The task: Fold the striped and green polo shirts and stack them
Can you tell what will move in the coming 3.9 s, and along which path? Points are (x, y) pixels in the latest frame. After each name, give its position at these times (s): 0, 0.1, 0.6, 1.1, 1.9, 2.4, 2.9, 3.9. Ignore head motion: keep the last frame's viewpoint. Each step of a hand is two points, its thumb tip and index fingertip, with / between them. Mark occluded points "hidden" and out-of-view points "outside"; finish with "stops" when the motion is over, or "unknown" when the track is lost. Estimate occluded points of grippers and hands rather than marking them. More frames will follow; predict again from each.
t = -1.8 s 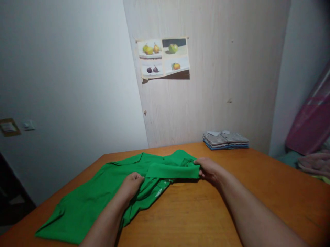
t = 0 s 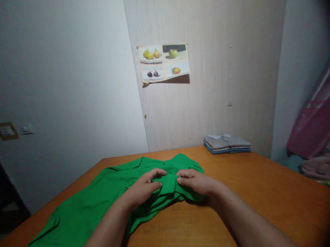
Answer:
green polo shirt: (114, 195) (116, 193) (119, 192) (114, 195) (122, 190) stops
left hand: (161, 185)/(167, 176) (165, 187)/(171, 178) (170, 183)/(167, 184) (168, 191)/(168, 187) (153, 178)/(152, 180) (150, 178)/(149, 178) (149, 172)/(149, 171) (160, 177)/(157, 181)
right hand: (176, 181)/(181, 186) (178, 180)/(182, 185) (177, 193)/(182, 192) (180, 184)/(184, 189) (193, 173)/(196, 173) (195, 174)/(191, 172) (189, 163)/(187, 161) unknown

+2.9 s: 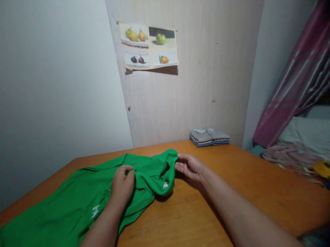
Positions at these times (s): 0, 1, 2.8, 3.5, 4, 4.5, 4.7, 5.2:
green polo shirt: (99, 194) (102, 195) (99, 195) (99, 195) (98, 197) (90, 207) (92, 206) (95, 204)
left hand: (134, 171)/(134, 170) (146, 175)/(143, 180) (136, 170)/(134, 160) (146, 171)/(144, 158) (152, 174)/(146, 160) (126, 162)/(124, 164) (128, 165)/(127, 167) (139, 188)/(137, 185)

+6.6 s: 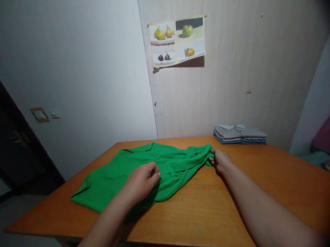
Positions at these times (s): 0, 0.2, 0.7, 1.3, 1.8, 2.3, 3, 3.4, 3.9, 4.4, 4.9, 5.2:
green polo shirt: (133, 170) (133, 170) (132, 171) (141, 174) (140, 175) (148, 143) (169, 123) (176, 157) (173, 175) (170, 165) (175, 170) (176, 170)
left hand: (158, 174)/(157, 177) (161, 178)/(159, 181) (149, 170)/(149, 170) (144, 150)/(145, 152) (137, 148)/(135, 152) (139, 127)/(131, 110) (130, 63)/(89, 1) (131, 92)/(88, 38) (137, 135)/(131, 116) (134, 155)/(132, 150) (132, 183)/(128, 190) (131, 187)/(130, 188)
right hand: (209, 151)/(211, 151) (210, 151)/(211, 152) (210, 151)/(211, 152) (205, 152)/(206, 151) (198, 156)/(199, 154) (210, 116)/(214, 114) (263, 7)/(268, 5) (260, 46)/(253, 47) (210, 106)/(207, 97) (208, 145)/(204, 140) (228, 163)/(235, 170) (236, 175)/(241, 179)

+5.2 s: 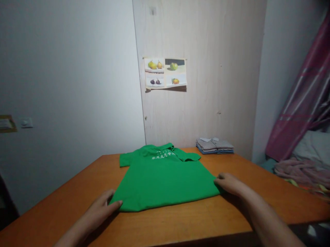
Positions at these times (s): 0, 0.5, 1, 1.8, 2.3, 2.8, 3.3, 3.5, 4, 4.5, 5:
green polo shirt: (165, 180) (165, 171) (166, 186) (166, 202) (167, 202) (167, 193) (168, 188) stops
left hand: (123, 199)/(121, 201) (125, 168)/(125, 172) (120, 189)/(117, 184) (100, 244)/(109, 232) (125, 201)/(124, 192) (160, 179)/(156, 174) stops
right hand: (214, 181)/(218, 184) (208, 160)/(209, 163) (210, 178)/(210, 171) (233, 210)/(220, 202) (215, 187)/(211, 186) (198, 183)/(193, 175) (201, 148)/(202, 149) (202, 145)/(202, 145) (201, 151)/(203, 149) (177, 149)/(178, 146) (176, 149)/(175, 149)

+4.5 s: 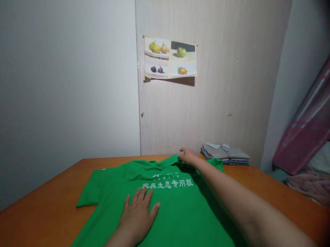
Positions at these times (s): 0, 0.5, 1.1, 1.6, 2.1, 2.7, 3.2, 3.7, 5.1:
right hand: (180, 156)/(180, 152) (177, 155)/(176, 155) (167, 152)/(167, 150) (158, 151)/(159, 153) unknown

